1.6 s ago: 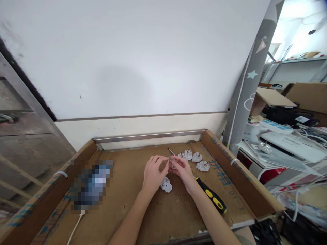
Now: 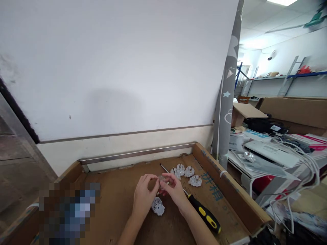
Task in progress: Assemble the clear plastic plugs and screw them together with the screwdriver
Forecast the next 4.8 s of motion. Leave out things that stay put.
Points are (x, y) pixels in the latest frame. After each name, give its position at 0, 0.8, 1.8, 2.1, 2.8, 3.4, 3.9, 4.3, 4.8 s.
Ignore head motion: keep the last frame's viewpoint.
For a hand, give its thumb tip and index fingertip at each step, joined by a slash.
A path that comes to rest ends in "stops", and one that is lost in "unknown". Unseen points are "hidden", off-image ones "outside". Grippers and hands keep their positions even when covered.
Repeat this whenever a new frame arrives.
clear plastic plug housing: (163, 181) (162, 181) (163, 181) (170, 178) (168, 179) (169, 179) (167, 180) (163, 181) (164, 182)
small metal plug pin: hidden (159, 194) (159, 194) (159, 194) (161, 193) (160, 194) (158, 180) (160, 179) hidden
left hand: (157, 181)/(157, 180) (156, 182)/(157, 179) (157, 183)/(159, 181) (157, 193)/(157, 192) (160, 193)/(159, 192) (160, 196)/(159, 194) (155, 184)/(156, 183) (157, 184)/(159, 177) (158, 183)/(158, 174)
right hand: (160, 182)/(161, 176) (161, 181)/(161, 177) (164, 182)/(165, 180) (169, 177)/(171, 174) (167, 179)/(169, 176) (168, 179)/(169, 176) (166, 180)/(167, 175) (162, 184)/(163, 175) (161, 184)/(162, 176)

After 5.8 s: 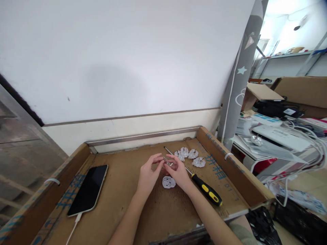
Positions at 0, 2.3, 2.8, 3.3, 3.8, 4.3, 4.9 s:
clear plastic plug housing: (168, 161) (178, 154) (175, 152) (175, 156) (174, 157) (178, 156) (174, 156)
left hand: (162, 162)/(161, 155) (103, 241)/(105, 213) (107, 175)/(94, 167) (146, 164)/(143, 153) (168, 159)/(169, 155) (168, 163)/(168, 163) (167, 162)/(169, 160)
right hand: (164, 164)/(165, 156) (175, 157)/(175, 147) (173, 153)/(173, 147) (172, 160)/(172, 152) (174, 157)/(174, 152) (177, 156)/(178, 150) (173, 159)/(175, 151)

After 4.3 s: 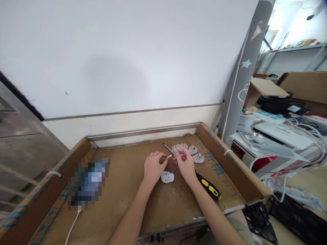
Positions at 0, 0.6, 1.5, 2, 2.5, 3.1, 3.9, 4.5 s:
clear plastic plug housing: (177, 151) (173, 151) (171, 154) (170, 155) (172, 154) (171, 159) (171, 153) (172, 154)
left hand: (167, 158)/(167, 158) (166, 158)/(168, 156) (166, 156)/(167, 150) (165, 155)/(165, 149) (163, 160)/(162, 153) (170, 163)/(170, 154) (168, 156)/(167, 152) (170, 181)/(170, 170)
right hand: (176, 151)/(177, 146) (172, 154)/(174, 146) (174, 152)/(172, 148) (173, 152)/(168, 149) (175, 151)/(169, 151) (173, 152)/(168, 153) (173, 152)/(169, 152) (174, 152)/(171, 149)

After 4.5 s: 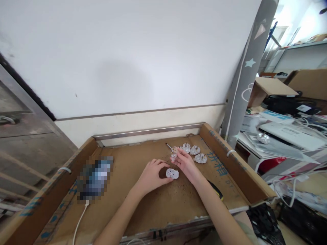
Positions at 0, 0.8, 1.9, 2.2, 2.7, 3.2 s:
clear plastic plug housing: (174, 154) (163, 161) (162, 161) (162, 162) (166, 159) (164, 163)
white plastic plug base: (172, 174) (160, 161) (159, 162) (159, 162) (160, 160) (162, 162)
left hand: (172, 180)/(172, 170) (161, 166)/(161, 157) (159, 167)/(160, 157) (160, 168)/(161, 158) (161, 166)/(162, 156) (161, 161)/(163, 156)
right hand: (176, 152)/(174, 149) (167, 165)/(161, 160) (167, 165)/(162, 162) (167, 166)/(161, 163) (166, 163)/(165, 156) (166, 160)/(165, 157)

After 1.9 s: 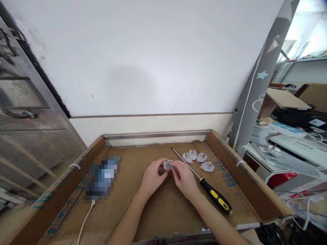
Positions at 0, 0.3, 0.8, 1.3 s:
right hand: (175, 170)/(169, 166) (174, 170)/(168, 167) (173, 168)/(172, 160) (174, 165)/(172, 161)

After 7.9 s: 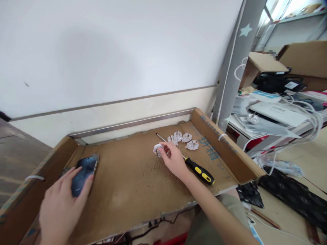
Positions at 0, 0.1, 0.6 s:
clear plastic plug housing: (159, 151) (157, 154) (157, 163)
white plastic plug base: (158, 149) (155, 152) (157, 163)
left hand: (97, 178)/(89, 168) (112, 177)/(106, 164) (153, 159)/(155, 160)
right hand: (160, 150)/(159, 146) (159, 154)/(157, 150) (174, 173)/(173, 161)

